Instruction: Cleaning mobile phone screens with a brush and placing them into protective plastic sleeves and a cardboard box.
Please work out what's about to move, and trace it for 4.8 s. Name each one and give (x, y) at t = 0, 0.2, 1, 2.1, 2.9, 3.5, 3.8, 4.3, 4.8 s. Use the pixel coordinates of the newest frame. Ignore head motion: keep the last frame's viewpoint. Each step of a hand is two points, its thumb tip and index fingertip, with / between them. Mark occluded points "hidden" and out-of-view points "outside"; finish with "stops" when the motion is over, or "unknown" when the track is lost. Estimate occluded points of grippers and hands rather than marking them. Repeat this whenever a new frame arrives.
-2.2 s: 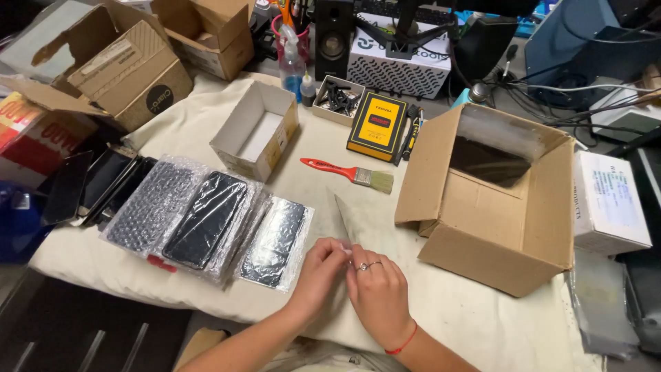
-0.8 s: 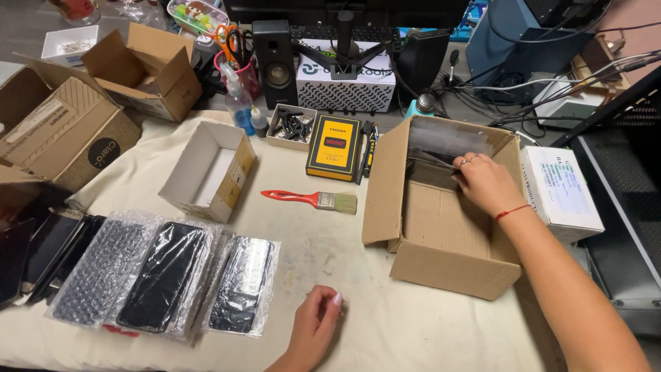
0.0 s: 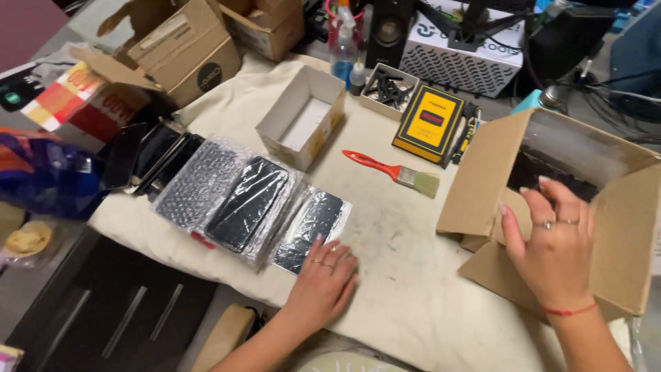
phone screen with orange flex cable in clear sleeve: (311, 230) (313, 229) (352, 250) (348, 282) (379, 247) (372, 244) (363, 226) (356, 229) (365, 242)
left hand: (355, 277)/(355, 262) (315, 275)/(303, 246) (346, 312)/(352, 274) (321, 319)/(312, 303) (350, 278)/(343, 256) (354, 253)/(348, 225) (350, 237)/(340, 212) (352, 246)/(344, 218) (355, 254)/(349, 222)
right hand: (508, 208)/(526, 193) (439, 238)/(446, 229) (387, 190)/(395, 176) (353, 258)/(375, 244) (396, 218)/(399, 205) (391, 210)/(383, 201) (374, 242)/(374, 228) (377, 246)/(372, 231) (400, 196)/(395, 173)

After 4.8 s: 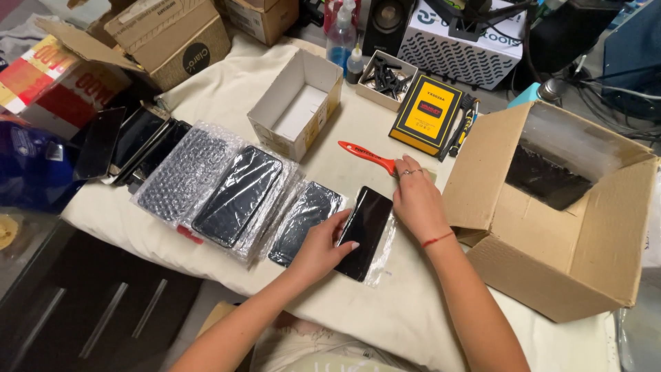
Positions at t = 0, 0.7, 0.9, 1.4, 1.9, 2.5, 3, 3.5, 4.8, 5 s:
red-handled paintbrush: (388, 164) (379, 207) (369, 218) (403, 187) (407, 195) (399, 236) (421, 168) (409, 150) (384, 158) (384, 158)
phone screen with orange flex cable in clear sleeve: (365, 234) (363, 230) (363, 230) (363, 230) (363, 230) (363, 230) (363, 230) (363, 230) (366, 246) (363, 249)
left hand: (355, 246)/(348, 213) (360, 316)/(362, 290) (361, 316)/(363, 291) (359, 312)/(365, 289) (361, 311)/(360, 277) (361, 310)/(359, 278) (361, 310)/(359, 278) (360, 312)/(359, 281) (354, 301)/(357, 277) (344, 286)/(355, 265)
right hand: (401, 186)/(395, 163) (360, 215)/(371, 210) (352, 230)/(365, 225) (379, 189)/(387, 191) (385, 205)/(408, 206) (378, 248)/(393, 248) (401, 172)/(417, 183) (391, 155)/(405, 164) (389, 214)/(401, 209) (391, 220)/(394, 218)

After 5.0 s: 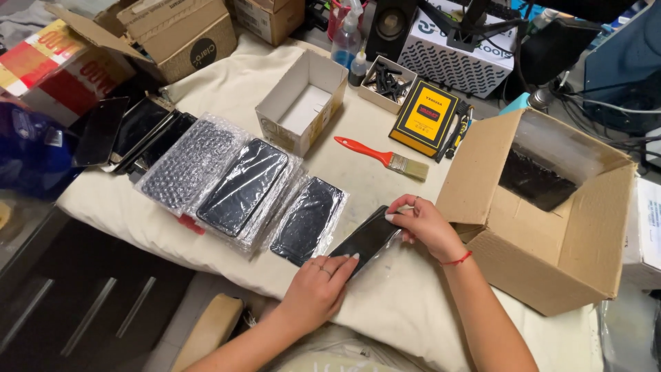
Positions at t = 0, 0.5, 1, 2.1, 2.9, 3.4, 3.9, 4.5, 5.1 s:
red-handled paintbrush: (383, 157) (383, 157) (384, 156) (388, 181) (413, 187) (389, 157) stops
phone screen with orange flex cable in clear sleeve: (364, 243) (375, 229) (381, 229) (373, 228) (373, 228) (373, 228) (376, 238) (365, 270) (362, 281)
left hand: (344, 279)/(355, 258) (364, 246)/(355, 230) (373, 235)/(358, 206) (365, 295)/(364, 270) (363, 294)/(363, 268) (365, 293)/(363, 267) (365, 290)/(360, 264) (354, 291)/(354, 257) (346, 260)/(350, 241)
right hand: (389, 216)/(392, 215) (379, 182)/(386, 178) (395, 172)/(400, 152) (371, 197)/(391, 200) (401, 198)/(410, 204) (395, 168)/(408, 165) (384, 212)/(405, 212) (379, 297)/(405, 281) (377, 263)/(393, 243)

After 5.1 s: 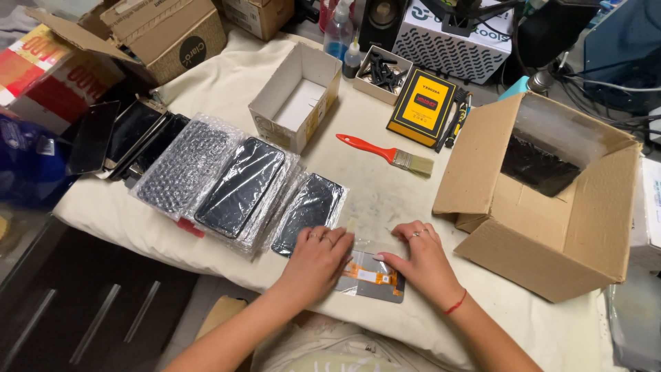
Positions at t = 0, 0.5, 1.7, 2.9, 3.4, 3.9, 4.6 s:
phone screen with orange flex cable in clear sleeve: (364, 276) (367, 266) (394, 219) (523, 161) stops
left hand: (347, 255)/(350, 235) (361, 248)/(353, 246) (406, 238)/(399, 248) (369, 281)/(370, 289) (368, 275)/(376, 292) stops
right hand: (378, 256)/(393, 236) (390, 247)/(394, 244) (411, 245)/(412, 235) (524, 184)/(547, 171) (527, 173)/(544, 155) (520, 178)/(541, 154) (520, 176)/(550, 163)

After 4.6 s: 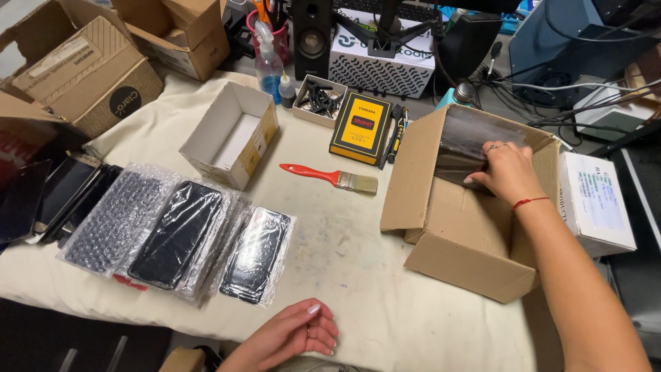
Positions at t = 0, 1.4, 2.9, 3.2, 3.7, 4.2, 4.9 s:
phone screen in clear sleeve: (255, 254) (255, 254) (257, 249) (254, 252) (256, 250) (260, 246) (278, 243)
left hand: (318, 309)/(330, 320) (320, 314)/(338, 324) (257, 306)/(251, 281) (257, 303)/(242, 275) (254, 304)/(238, 274) (232, 299)/(211, 269) (258, 249)/(256, 235)
right hand: (465, 181)/(489, 166) (469, 148)/(499, 122) (277, 216)/(285, 212) (269, 217)/(280, 214) (269, 216)/(267, 214) (279, 206)/(278, 209) (289, 205)/(286, 204)

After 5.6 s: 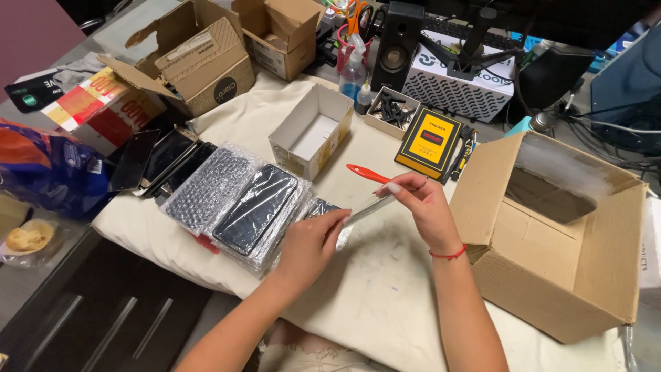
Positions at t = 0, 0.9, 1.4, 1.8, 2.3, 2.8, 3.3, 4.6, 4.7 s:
red-handled paintbrush: (386, 181) (401, 183) (432, 162) (390, 236) (407, 236) (410, 192) (376, 256) (361, 227) (370, 215)
phone screen in clear sleeve: (362, 213) (378, 256) stops
left hand: (343, 222)/(351, 213) (355, 250)/(360, 245) (366, 307)/(369, 294) (362, 319)/(368, 301) (359, 313)/(365, 301) (355, 315)/(363, 303) (350, 306)/(356, 286) (358, 320)/(363, 297) (358, 317)/(363, 302)
right hand: (384, 185)/(383, 183) (405, 196)/(409, 186) (407, 171)/(420, 164) (377, 254)/(376, 245) (394, 248)/(403, 249) (408, 203)/(408, 199) (364, 273)/(370, 268) (344, 237)/(363, 241) (356, 226)/(372, 228)

